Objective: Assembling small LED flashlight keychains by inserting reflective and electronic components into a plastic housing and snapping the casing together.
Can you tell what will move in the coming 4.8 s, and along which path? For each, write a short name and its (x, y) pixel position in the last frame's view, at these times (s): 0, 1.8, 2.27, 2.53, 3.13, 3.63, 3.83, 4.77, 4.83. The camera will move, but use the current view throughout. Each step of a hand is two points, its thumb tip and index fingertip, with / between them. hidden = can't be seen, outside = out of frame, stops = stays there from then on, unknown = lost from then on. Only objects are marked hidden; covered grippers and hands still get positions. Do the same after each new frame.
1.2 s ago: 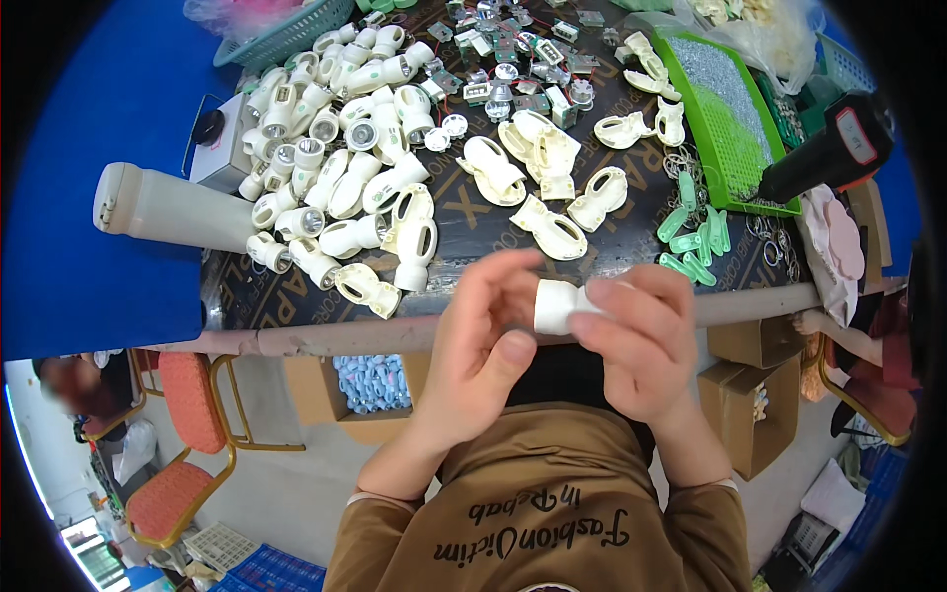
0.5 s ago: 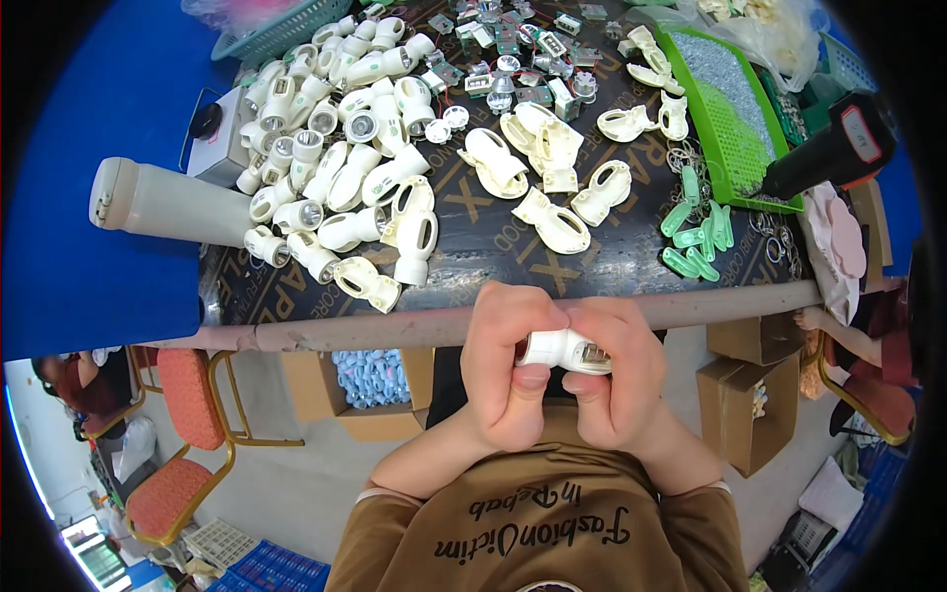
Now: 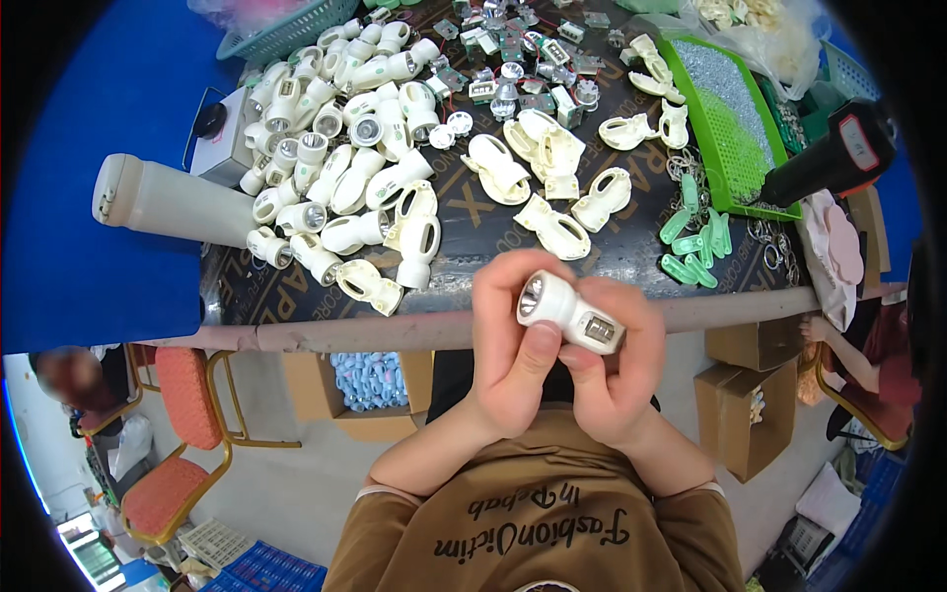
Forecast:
white flashlight keychain: (570, 312) (589, 334) (585, 337) (584, 335) (585, 335) (581, 334) (577, 328) hidden hidden
left hand: (542, 336)/(549, 269) (551, 338)/(598, 318) (544, 343)/(582, 299) (546, 342)/(586, 306) (541, 338)/(584, 308) (542, 331)/(582, 300) (542, 337)/(574, 298) (483, 254)/(491, 212) (478, 252)/(476, 207)
right hand: (555, 346)/(584, 291) (634, 331)/(573, 310) (620, 352)/(570, 310) (636, 343)/(578, 308) (618, 345)/(571, 296) (623, 335)/(570, 304) (609, 341)/(564, 275) (563, 313)/(552, 296) (559, 316)/(549, 301)

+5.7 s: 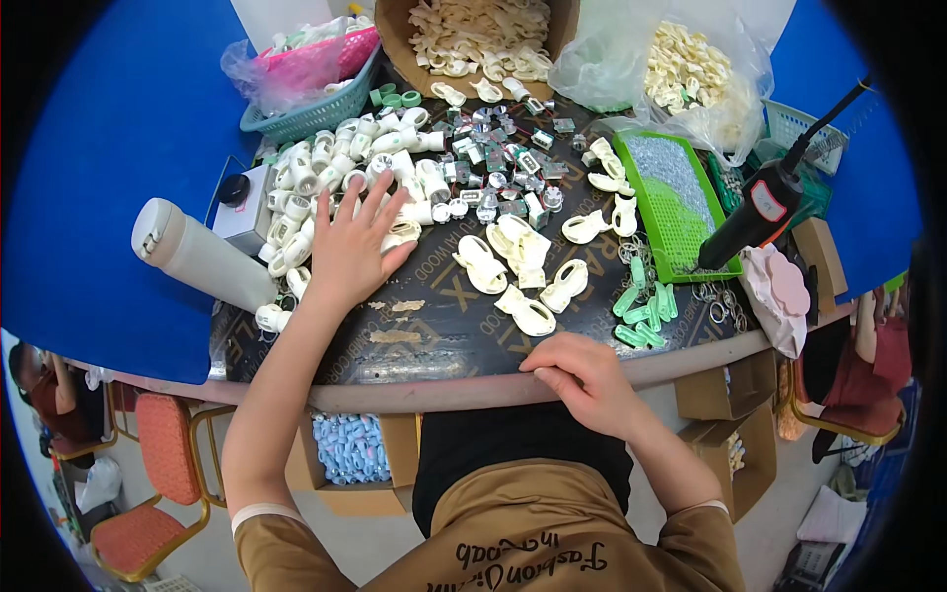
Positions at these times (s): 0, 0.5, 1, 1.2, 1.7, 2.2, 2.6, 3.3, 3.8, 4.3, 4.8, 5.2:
cream housing half: hidden hidden hidden hidden hidden hidden hidden hidden hidden hidden (604, 253) (572, 401)
pile of LED circuit modules: (500, 163) (500, 163) (501, 152) (506, 163) (523, 202) (529, 211) (537, 246) (538, 245) (538, 236) (536, 226) stops
nested cream housing halves: (481, 263) (481, 263) (481, 263) (481, 272) (484, 274) (484, 274) (467, 281) stops
cream housing half: (525, 311) (525, 311) (525, 311) (525, 311) (525, 311) (525, 311) (507, 329) stops
right hand: (541, 370)/(532, 366) (527, 270)/(522, 259) (485, 240)/(477, 221) (512, 265)/(507, 248) (447, 145)/(448, 110) (478, 174)/(476, 144) (496, 200)/(489, 175) (502, 183)/(500, 167) (523, 179)/(534, 163) (613, 184)/(595, 157) (619, 249)/(592, 224) (567, 401)/(577, 394)

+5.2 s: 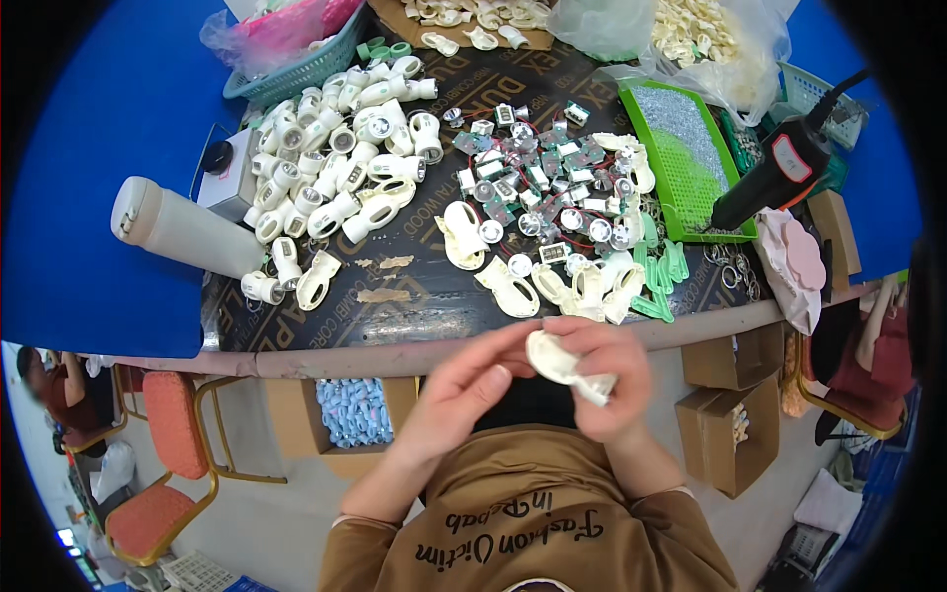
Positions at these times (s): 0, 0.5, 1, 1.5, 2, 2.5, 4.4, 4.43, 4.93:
cream housing half: (570, 369) (472, 330) (477, 324) (500, 310) (495, 317) (497, 334) (373, 295) stops
LED circuit module with reflector: (553, 253) (553, 253) (558, 228) (627, 170) (519, 304) (511, 324) (376, 293) stops
LED circuit module with reflector: hidden hidden hidden hidden hidden hidden (619, 215) (626, 215) (695, 264)
left hand: (503, 368)/(520, 324) (438, 331)/(466, 286) (446, 326)/(463, 277) (472, 316)/(484, 265) (497, 345)/(476, 286) (509, 367)/(477, 305) (371, 317)/(357, 293) (373, 316)/(362, 295) (589, 312)/(590, 280)
right hand: (565, 368)/(575, 362) (585, 283)/(572, 269) (572, 243)/(577, 226) (639, 168)/(621, 156) (532, 325)/(541, 304) (524, 345)/(543, 331) (630, 205)/(613, 198) (646, 192)/(619, 187) (726, 250)/(692, 233)

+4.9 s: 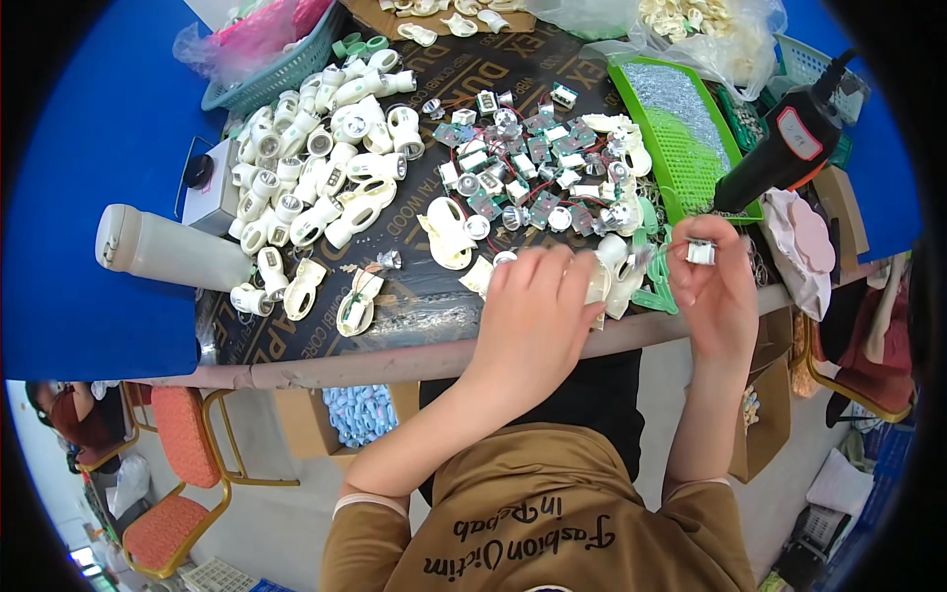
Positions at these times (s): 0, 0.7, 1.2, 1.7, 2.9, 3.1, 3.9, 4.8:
LED circuit module with reflector: (700, 253) (718, 269) (707, 273) (720, 284) (582, 307) (549, 319) (529, 336) (535, 335)
cream housing half: (604, 124) (604, 124) (618, 125) (639, 90) (529, 321) (514, 324) (520, 351) (523, 351)
cream housing half: (550, 283) (552, 275) (512, 252) stops
left hand: (587, 307)/(587, 273) (540, 288)/(544, 261) (598, 119)/(598, 111) (617, 80)/(641, 78) (539, 349)/(512, 268) (530, 360)/(501, 273) (537, 383)/(510, 298) (538, 384)/(510, 299)
right hand: (732, 237)/(695, 219) (727, 272)/(719, 246) (705, 283)/(715, 235) (724, 293)/(729, 259) (579, 332)/(590, 278) (562, 344)/(566, 295) (560, 347)/(558, 327) (560, 353)/(559, 323)

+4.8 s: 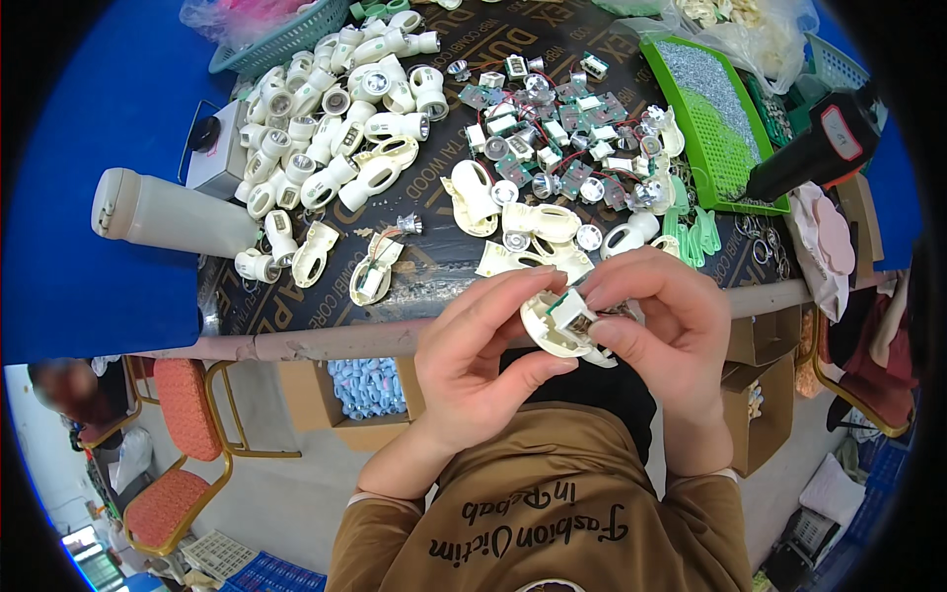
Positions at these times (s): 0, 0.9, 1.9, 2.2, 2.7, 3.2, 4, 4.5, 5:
LED circuit module with reflector: (570, 311) (568, 328) (571, 334) (569, 333) (555, 336) (526, 359) (389, 277) (384, 288) (384, 288)
cream housing half: (558, 329) (558, 340) (562, 346) (562, 344) (552, 342) (527, 364) (393, 275) (387, 283) (387, 283)
cream housing half: hidden hidden hidden hidden hidden (679, 132) (677, 126) (580, 328) (534, 295)
left hand: (568, 364)/(545, 270) (570, 369)/(551, 283) (569, 373)/(559, 289) (572, 373)/(559, 290) (560, 364)/(549, 297) (530, 375)/(514, 334) (394, 299)/(388, 264) (566, 348)/(593, 297) (528, 308)/(523, 242)
right hand: (595, 332)/(597, 300) (591, 340)/(592, 310) (596, 343)/(596, 317) (588, 348)/(589, 322) (574, 364)/(569, 327) (539, 369)/(541, 334) (692, 146)/(686, 137) (596, 335)/(594, 313) (605, 70)/(601, 52)

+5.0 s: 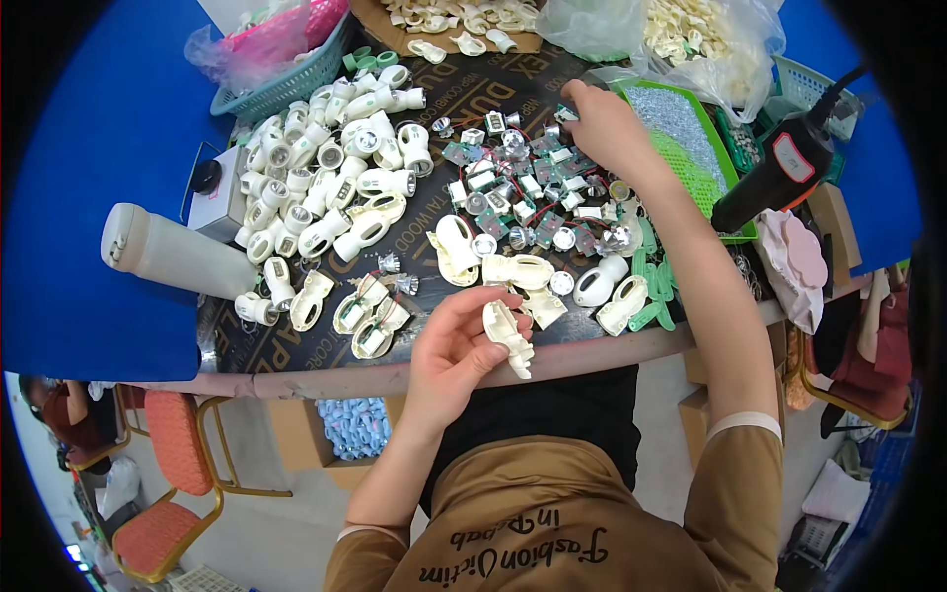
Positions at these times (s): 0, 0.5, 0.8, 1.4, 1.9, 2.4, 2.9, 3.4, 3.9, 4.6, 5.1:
cream housing half: (358, 305) (358, 305) (358, 305) (358, 305) (358, 305) (358, 305) (358, 305) (358, 305) (355, 297) (350, 285) (348, 285)
cream housing half: (507, 337) (483, 341) (503, 362) (503, 373) (504, 378) (501, 365) (498, 407) (391, 339) (406, 320) (392, 316) (390, 320)
LED circuit module with reflector: (565, 115) (606, 231) (559, 337) (525, 362) (516, 366) (502, 361) (499, 404) (389, 342) (389, 332) (389, 318) (387, 323)
cream housing half: (518, 271) (518, 271) (518, 271) (518, 271) (518, 271) (518, 271) (518, 271) (518, 271) (518, 271) (551, 239) hidden
left hand: (506, 349)/(500, 289) (485, 357)/(475, 291) (514, 391)/(489, 326) (525, 405)/(496, 353) (527, 410)/(497, 356) (515, 392)/(476, 341) (512, 422)/(490, 392) (404, 365)/(379, 359) (407, 342)/(405, 293) (385, 325)/(355, 279) (528, 340)/(541, 298)
right hand: (577, 119)/(573, 102) (624, 220)/(595, 209) (563, 355)/(566, 305) (538, 377)/(531, 342) (533, 382)/(534, 357) (520, 402)/(510, 356) (523, 403)/(510, 385) (545, 378)/(551, 336) (582, 351)/(575, 335) (571, 273)/(575, 269) (640, 225)/(632, 198)

